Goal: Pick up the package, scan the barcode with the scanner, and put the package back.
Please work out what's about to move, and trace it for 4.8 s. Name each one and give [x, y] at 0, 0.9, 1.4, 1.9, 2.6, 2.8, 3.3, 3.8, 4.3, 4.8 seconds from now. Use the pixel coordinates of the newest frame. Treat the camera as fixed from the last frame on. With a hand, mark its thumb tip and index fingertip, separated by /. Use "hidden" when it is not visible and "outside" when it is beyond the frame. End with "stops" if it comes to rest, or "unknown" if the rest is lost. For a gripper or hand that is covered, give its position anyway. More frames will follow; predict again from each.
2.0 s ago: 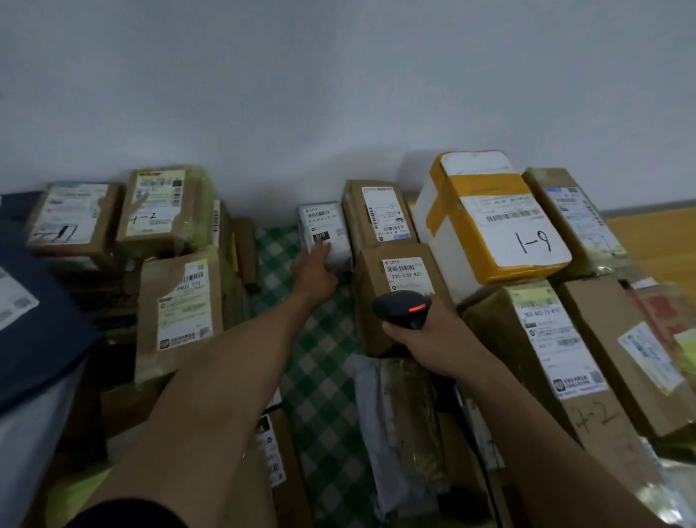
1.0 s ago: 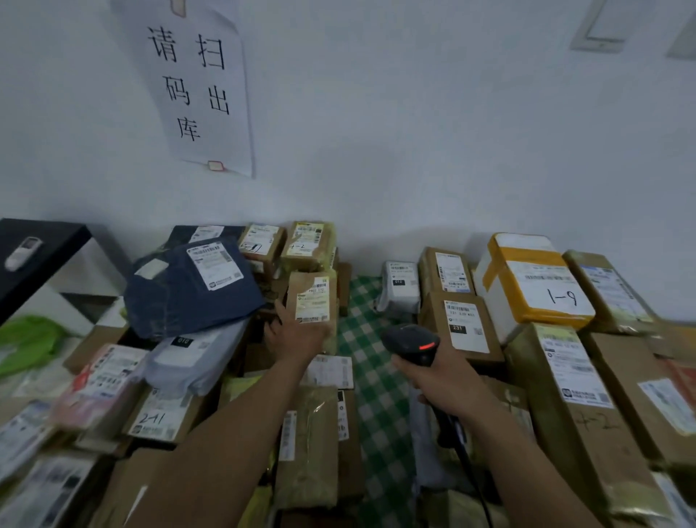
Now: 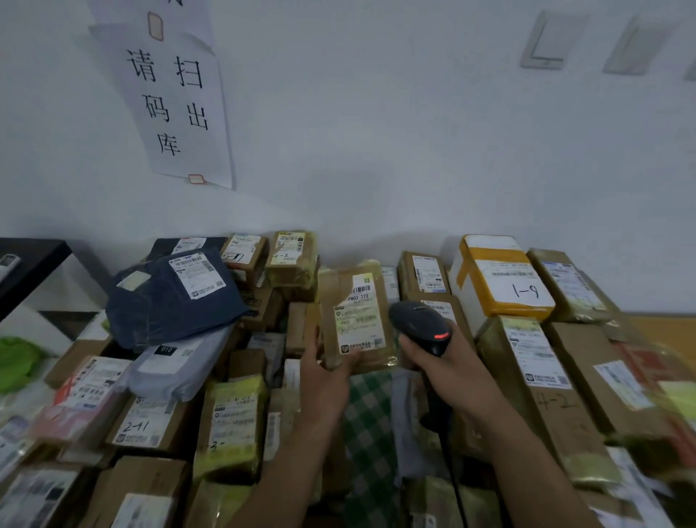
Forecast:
black barcode scanner: [422, 326] [445, 361] [443, 362] [451, 351] [446, 349] [437, 348] [400, 353] [395, 357] [410, 338] [444, 372]
taped brown box with torn yellowish label: [355, 316] [366, 313] [368, 314] [372, 315] [383, 324] [380, 332] stops
small brown box with large white label: [293, 375] [293, 375] [293, 375] [293, 375] [293, 375] [293, 375] [327, 369] [323, 377] [329, 360] [353, 414]
left hand: [357, 349]/[320, 320] [373, 350]/[348, 321] [372, 352]/[348, 327] [372, 346]/[358, 321] [382, 348]/[372, 334] [379, 352]/[377, 343] [327, 376]/[325, 353] [314, 383]/[320, 361] [327, 350]/[334, 331] [338, 406]/[303, 357]
right hand: [399, 337]/[413, 315] [424, 379]/[436, 357] [422, 380]/[437, 357] [428, 364]/[439, 342] [425, 354]/[439, 341] [416, 351]/[433, 340] [383, 365]/[398, 350] [379, 369]/[393, 353] [384, 342]/[404, 328] [402, 397]/[417, 359]

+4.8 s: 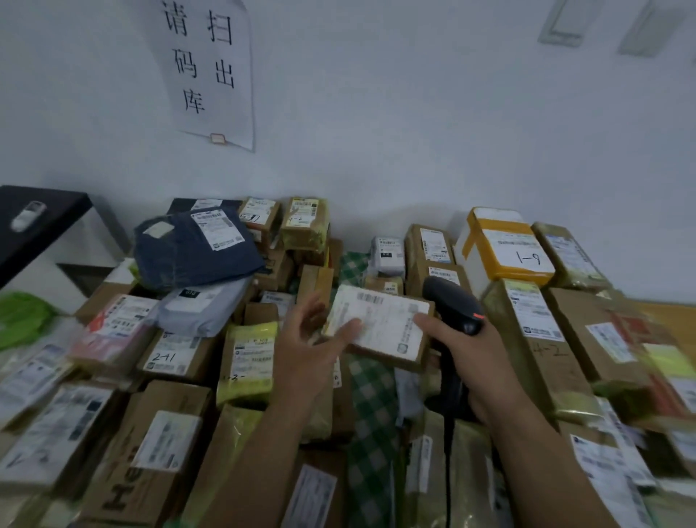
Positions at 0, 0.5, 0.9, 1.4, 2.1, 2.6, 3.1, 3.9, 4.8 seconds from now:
black barcode scanner: [454, 305] [469, 336] [433, 350] [420, 346] [436, 317] [440, 284] [440, 294] [423, 326] [394, 381]
small brown box with large white label: [377, 323] [375, 334] [369, 331] [361, 328] [361, 307] [389, 251] [398, 235] [397, 241] [397, 241]
flat tape-wrapped parcel with narrow label: [320, 412] [320, 412] [320, 412] [320, 412] [320, 412] [320, 412] [320, 412] [312, 380] [339, 380]
left hand: [361, 323]/[327, 290] [384, 362]/[326, 301] [380, 355]/[340, 295] [370, 350]/[340, 302] [362, 325]/[327, 281] [387, 251]/[380, 241] [398, 250]/[392, 238] [347, 365]/[331, 342] [347, 405]/[321, 352]
right hand: [416, 323]/[429, 297] [443, 346]/[462, 321] [410, 369]/[420, 337] [400, 366]/[416, 338] [414, 330]/[420, 307] [424, 291]/[426, 279] [423, 295]/[436, 291] [403, 334]/[405, 321] [374, 390]/[381, 375]

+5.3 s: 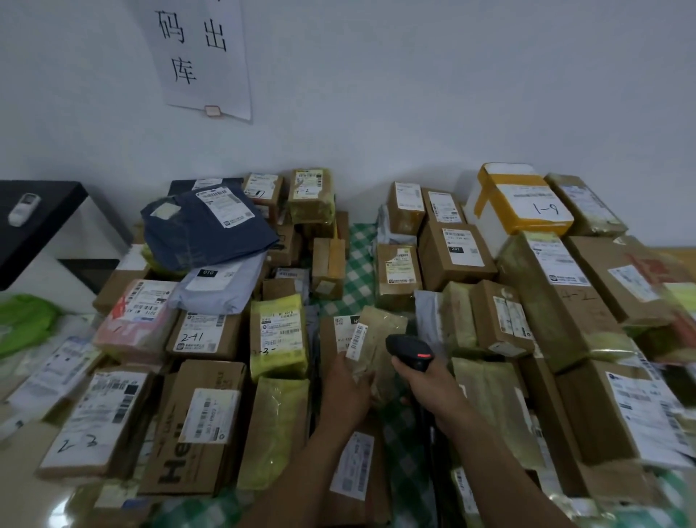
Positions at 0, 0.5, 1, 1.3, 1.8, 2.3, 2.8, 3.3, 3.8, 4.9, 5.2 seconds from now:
black barcode scanner: [410, 352] [409, 351] [423, 339] [416, 340] [415, 339] [463, 334] [463, 338] [441, 345] [423, 359] [457, 316] [458, 316]
flat tape-wrapped parcel with narrow label: [373, 348] [372, 336] [369, 315] [370, 318] [368, 315] [395, 308] [411, 312] [399, 332] stops
printed cardboard box with 151 label: [334, 340] [334, 340] [334, 340] [334, 340] [334, 340] [334, 340] [334, 340] [351, 333] [359, 341] [390, 303] [380, 306]
left hand: [372, 369]/[358, 350] [365, 365]/[345, 334] [351, 312]/[351, 291] [353, 314]/[353, 294] [350, 313]/[349, 294] [393, 314]/[377, 302] [410, 338]/[395, 325] [382, 359]/[357, 324] [372, 375]/[337, 359] [386, 333]/[363, 314] [392, 368]/[354, 307]
right hand: [390, 357]/[399, 345] [390, 359]/[401, 340] [402, 348]/[419, 328] [396, 351]/[412, 328] [396, 350]/[409, 330] [443, 339]/[445, 330] [442, 342]/[451, 338] [421, 351]/[431, 341] [404, 367]/[413, 356] [433, 320]/[455, 306] [429, 332]/[450, 307]

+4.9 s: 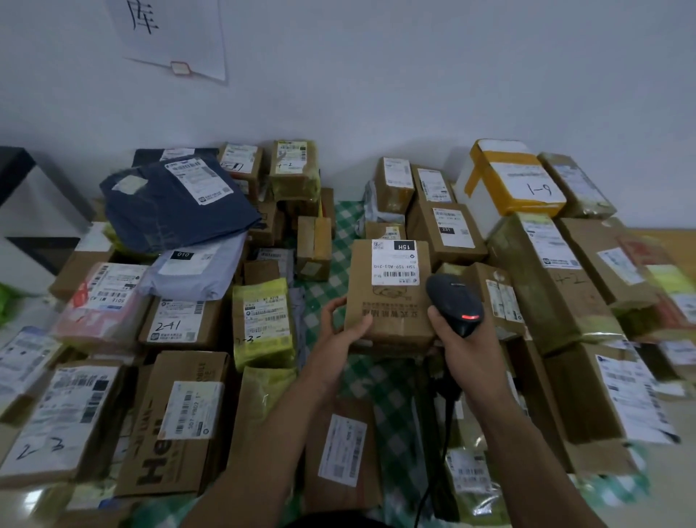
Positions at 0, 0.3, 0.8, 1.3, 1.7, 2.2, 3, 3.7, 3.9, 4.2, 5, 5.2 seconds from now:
black barcode scanner: [455, 303] [456, 303] [445, 317] [440, 328] [447, 329] [469, 329] [435, 367] [439, 411] [443, 412] [437, 412] [479, 350] [489, 331]
printed cardboard box with 151 label: [389, 292] [378, 295] [362, 270] [361, 267] [368, 280] [403, 297] [393, 299] stops
flat brown box with red tape stripe: [343, 452] [343, 452] [343, 452] [343, 452] [343, 452] [343, 452] [343, 452] [365, 464] [364, 474] [367, 500] [396, 408] [398, 379]
left hand: [380, 321]/[355, 300] [388, 357]/[345, 292] [373, 322]/[312, 251] [370, 316]/[313, 245] [370, 325]/[321, 267] [395, 315]/[383, 298] [377, 419]/[365, 382] [378, 458]/[370, 402] [362, 457]/[372, 419] [363, 461]/[371, 444] [373, 379]/[338, 315] [366, 370]/[345, 320]
right hand: [430, 307]/[451, 291] [426, 319]/[447, 293] [421, 329]/[434, 307] [417, 340]/[430, 317] [423, 344]/[435, 317] [446, 338]/[455, 320] [415, 380]/[421, 360] [422, 428]/[429, 405] [426, 425]/[432, 400] [418, 431]/[432, 401] [438, 374]/[451, 345] [453, 342]/[463, 323]

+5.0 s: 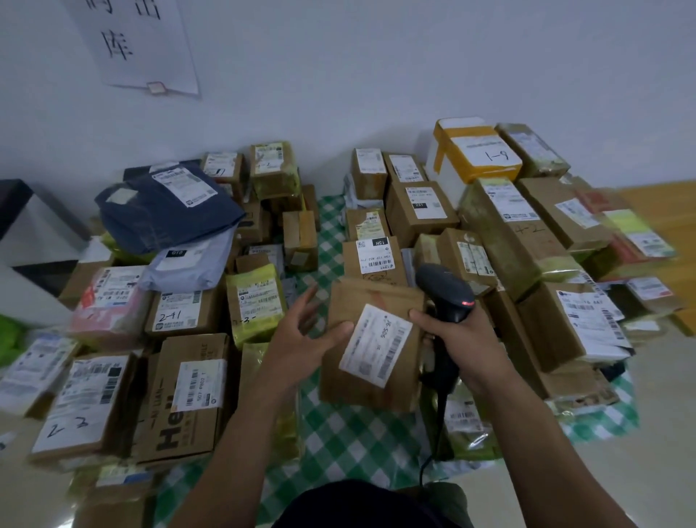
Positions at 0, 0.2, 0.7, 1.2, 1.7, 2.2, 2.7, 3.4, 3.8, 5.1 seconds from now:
black barcode scanner: [445, 292] [451, 273] [412, 299] [404, 306] [405, 275] [405, 240] [404, 241] [380, 241] [390, 244] [470, 338]
flat brown box with red tape stripe: [373, 344] [371, 319] [347, 248] [342, 247] [332, 209] [357, 196] [365, 218] stops
taped brown box marked 1-2: [300, 240] [300, 240] [300, 240] [300, 240] [300, 240] [300, 240] [300, 240] [298, 225] [299, 213] [385, 333]
left hand: [352, 325]/[319, 280] [345, 319]/[326, 284] [329, 242]/[316, 206] [326, 242]/[313, 205] [313, 214]/[294, 182] [350, 199]/[329, 185] [358, 225]/[353, 218] [320, 239]/[307, 226] [313, 229]/[300, 211] [384, 373]/[353, 343]
right hand: [411, 317]/[421, 292] [421, 286]/[429, 271] [394, 318]/[401, 292] [387, 327]/[397, 293] [387, 292]/[393, 264] [388, 248]/[392, 236] [390, 250]/[392, 240] [366, 249]/[371, 239] [375, 252]/[377, 240] [442, 353]/[445, 328]

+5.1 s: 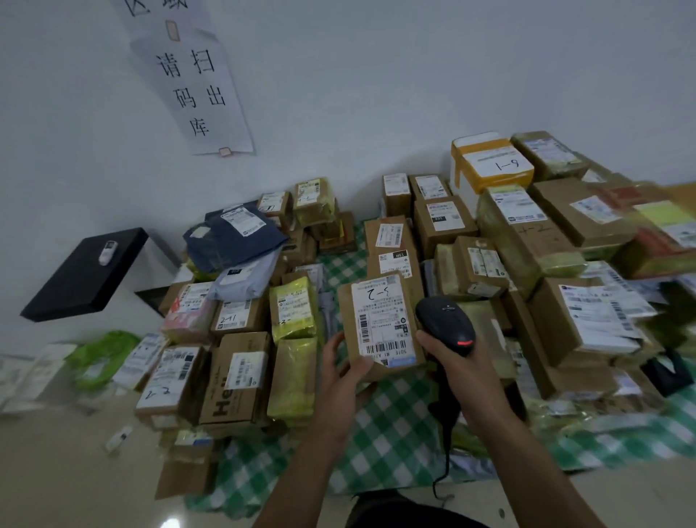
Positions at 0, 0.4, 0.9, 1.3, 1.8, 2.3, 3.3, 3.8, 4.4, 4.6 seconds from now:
black barcode scanner: [446, 324] [425, 325] [405, 337] [410, 338] [443, 345] [445, 363] [345, 224] [346, 230] [350, 226] [357, 210]
taped brown box marked 1-2: [380, 324] [345, 301] [333, 282] [336, 284] [395, 375] [407, 365] [414, 370] stops
left hand: [373, 355]/[351, 331] [361, 339]/[311, 300] [356, 316]/[306, 280] [362, 316]/[310, 282] [393, 395]/[384, 367] [396, 376]/[394, 368] [314, 221]/[308, 210] [315, 204]/[297, 199] [310, 209]/[304, 208] [307, 212]/[296, 210]
right hand: [418, 336]/[427, 317] [401, 340]/[409, 321] [385, 350]/[388, 339] [390, 350]/[392, 334] [422, 354]/[424, 344] [423, 371]/[427, 361] [329, 231]/[333, 228] [332, 235]/[338, 234] [335, 230]/[342, 229] [340, 213]/[347, 211]

